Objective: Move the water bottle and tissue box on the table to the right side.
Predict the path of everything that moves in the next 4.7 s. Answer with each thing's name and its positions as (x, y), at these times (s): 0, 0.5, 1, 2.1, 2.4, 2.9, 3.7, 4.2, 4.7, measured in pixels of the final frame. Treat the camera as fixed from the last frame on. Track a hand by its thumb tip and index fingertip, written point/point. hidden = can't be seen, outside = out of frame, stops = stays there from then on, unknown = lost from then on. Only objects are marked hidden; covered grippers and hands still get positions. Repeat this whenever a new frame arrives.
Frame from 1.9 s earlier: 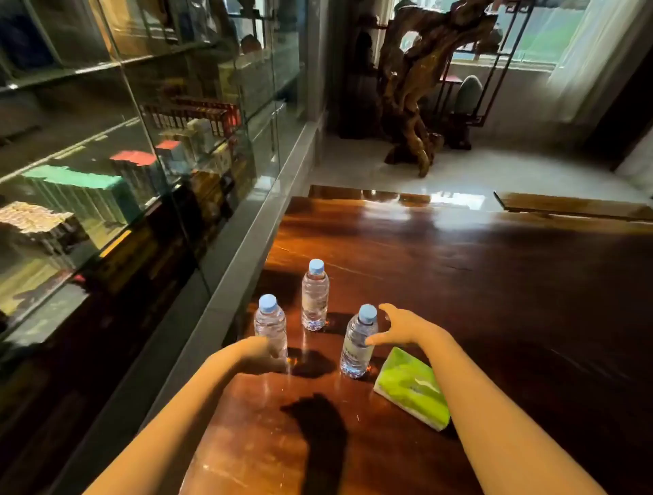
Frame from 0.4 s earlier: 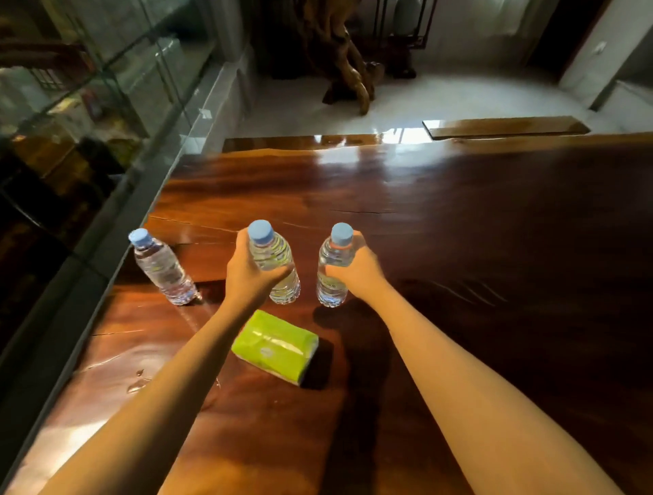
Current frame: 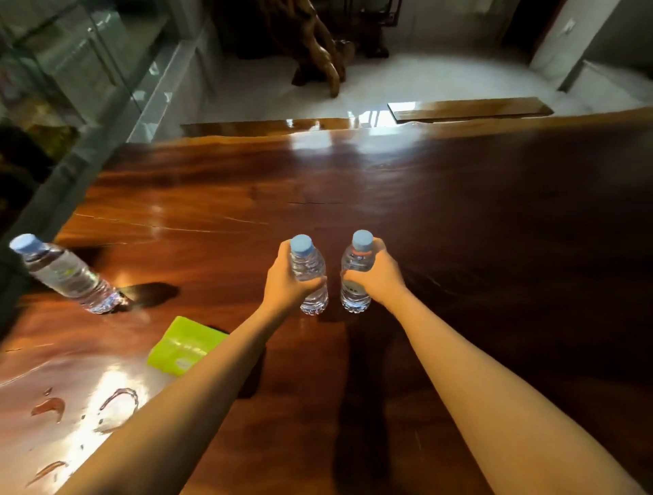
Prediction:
clear water bottle with blue cap: (308, 274) (329, 271) stops
clear water bottle with blue cap: (358, 272) (379, 265) (364, 268) stops
clear water bottle with blue cap: (67, 276) (67, 276) (67, 276) (67, 276) (69, 272) (128, 294) (337, 317) (337, 324) (335, 326)
green tissue pack: (186, 346) (186, 346) (186, 346) (186, 346) (188, 346) (243, 332) (381, 341) (379, 346) (373, 366)
left hand: (327, 280)/(304, 245) (347, 277)/(325, 245) (354, 282)/(328, 242) (75, 317)/(27, 302) (89, 280)/(58, 256) (151, 302)/(124, 279) (359, 333)/(337, 301) (340, 345)/(329, 312) (147, 416)/(149, 383)
right hand: (342, 273)/(358, 243) (363, 269)/(384, 240) (351, 275)/(368, 243) (173, 384)/(200, 320) (187, 370)/(200, 317) (243, 349)/(263, 303) (366, 330)/(403, 312) (368, 337)/(395, 307) (249, 390)/(282, 377)

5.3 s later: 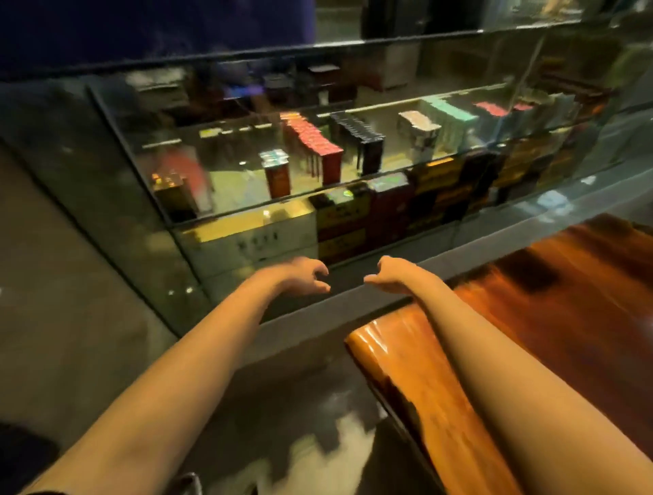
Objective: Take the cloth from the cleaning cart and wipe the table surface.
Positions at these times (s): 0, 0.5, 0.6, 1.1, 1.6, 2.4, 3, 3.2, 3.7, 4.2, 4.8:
dark gray cloth: hidden outside outside outside outside hidden hidden outside (181, 263) (391, 273) (476, 398)
left hand: (330, 288)/(327, 272) (90, 329)/(75, 316) (21, 370)/(4, 357) outside unknown
right hand: (364, 276)/(380, 270) (128, 300)/(152, 302) (60, 328)/(89, 326) outside outside outside outside outside (187, 242)/(189, 236) (417, 266)/(414, 264) (500, 413)/(506, 413)

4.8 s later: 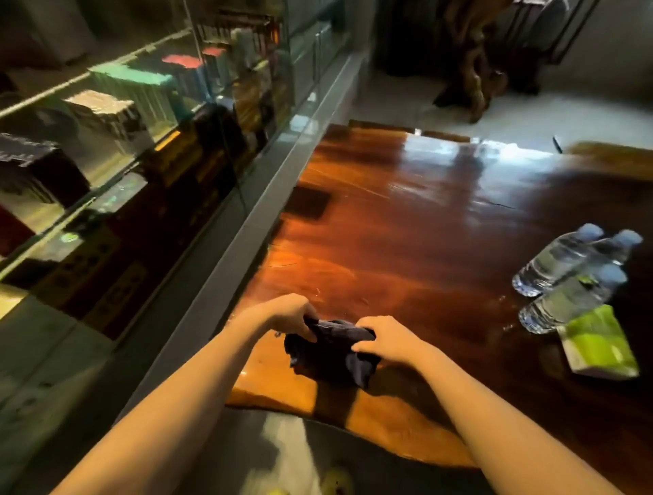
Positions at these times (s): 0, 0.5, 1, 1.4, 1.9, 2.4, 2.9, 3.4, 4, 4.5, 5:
dark gray cloth: (332, 351) (343, 324) (343, 308) (324, 305) (296, 287) (299, 264) (354, 269) (401, 287) (452, 309) (413, 319) (334, 310)
left hand: (309, 336)/(307, 333) (328, 296)/(329, 292) (311, 286)/(309, 264) (282, 333)/(277, 307) (282, 329)/(270, 303) (289, 328)/(275, 308) (287, 327)/(273, 306) (297, 328)/(277, 311) (310, 338)/(287, 322) (312, 338)/(289, 321) (284, 343)/(266, 323)
right hand: (353, 345)/(356, 339) (366, 299)/(371, 303) (326, 327)/(328, 299) (304, 322)/(305, 296) (272, 302)/(276, 278) (277, 271)/(283, 251) (333, 272)/(341, 255) (380, 289)/(390, 271) (431, 308)/(445, 291) (386, 317)/(403, 299) (306, 314)/(321, 290)

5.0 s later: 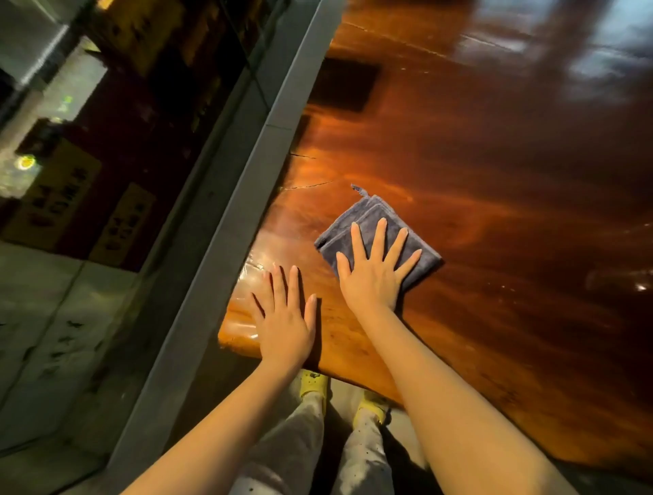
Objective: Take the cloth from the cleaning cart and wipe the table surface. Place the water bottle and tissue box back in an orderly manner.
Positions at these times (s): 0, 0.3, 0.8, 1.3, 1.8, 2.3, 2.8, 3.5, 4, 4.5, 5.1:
clear water bottle with blue cap: outside outside outside outside outside outside outside outside (591, 148) (354, 144) (319, 133)
clear water bottle with blue cap: outside outside outside outside outside outside outside outside (649, 208) (430, 162) (368, 142)
dark gray cloth: (377, 245) (328, 247) (305, 268) (333, 301) (330, 316) (334, 333) stops
left hand: (313, 293)/(290, 266) (283, 293)/(263, 267) (266, 310)/(247, 285) (275, 306)/(253, 287) (326, 305)/(330, 277) (501, 269)/(513, 245) outside outside outside (376, 142)/(358, 97) (330, 136)/(313, 87)
right hand: (340, 254)/(360, 222) (287, 259)/(303, 226) (264, 292)/(269, 257) (299, 329)/(303, 291) (340, 335)/(334, 301) (580, 282)/(574, 276) outside outside outside (414, 167)/(450, 125) (343, 149)/(374, 104)

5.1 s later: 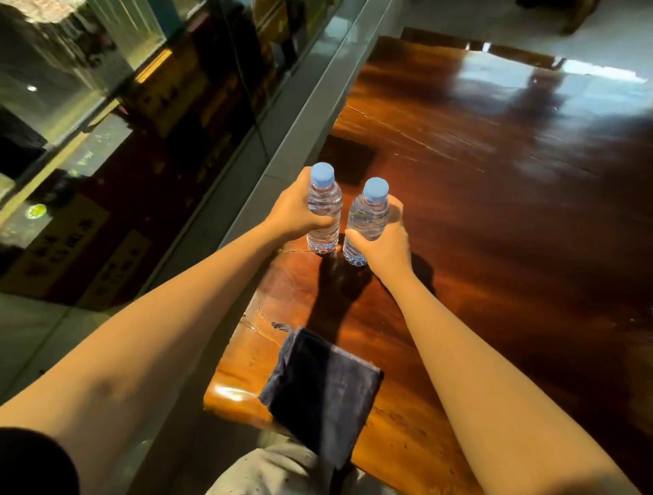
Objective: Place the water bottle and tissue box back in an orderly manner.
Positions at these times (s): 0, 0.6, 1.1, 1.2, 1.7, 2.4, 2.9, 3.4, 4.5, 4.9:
clear water bottle with blue cap: (323, 208) (313, 205) (301, 207) stops
clear water bottle with blue cap: outside outside outside outside outside outside (619, 280) (476, 244) (439, 240) (439, 240)
green tissue pack: outside outside outside outside outside outside (628, 334) (507, 289) (477, 288) (474, 287)
left hand: (336, 219)/(325, 176) (321, 224)/(300, 184) (463, 328)/(447, 303) (512, 344)/(490, 318) outside outside outside/(649, 259) (506, 264)/(494, 220) (456, 262)/(446, 212) (455, 263)/(442, 214)
right hand: (347, 232)/(377, 199) (356, 251)/(390, 212) (527, 339)/(527, 338) (582, 359)/(585, 358) outside outside (628, 359)/outside (510, 317)/(538, 260) (477, 310)/(490, 253) (480, 312)/(476, 252)

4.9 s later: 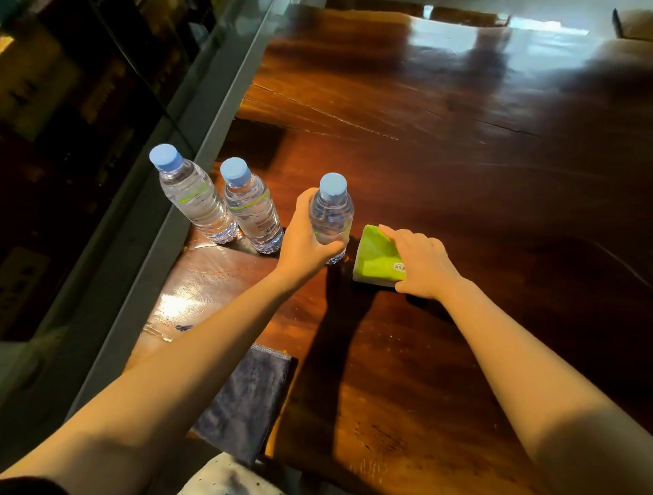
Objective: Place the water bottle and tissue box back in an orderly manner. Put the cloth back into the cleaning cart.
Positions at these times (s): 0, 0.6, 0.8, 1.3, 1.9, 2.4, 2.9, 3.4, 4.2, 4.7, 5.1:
dark gray cloth: (245, 400) (245, 400) (245, 400) (245, 400) (211, 403) (207, 393) (203, 399) (161, 422) outside hidden hidden
left hand: (347, 239)/(324, 190) (347, 240)/(325, 193) (347, 240)/(324, 193) (291, 267)/(285, 235) (223, 377)/(233, 364) (220, 395)/(233, 362) (221, 364)/(227, 346) (172, 383)/(172, 367) outside unknown
right hand: (392, 285)/(382, 224) (394, 274)/(387, 216) (389, 283)/(384, 229) (359, 280)/(369, 243) (274, 368)/(273, 347) (248, 373)/(251, 361) (252, 392)/(246, 382) (213, 353)/(204, 339) outside unknown

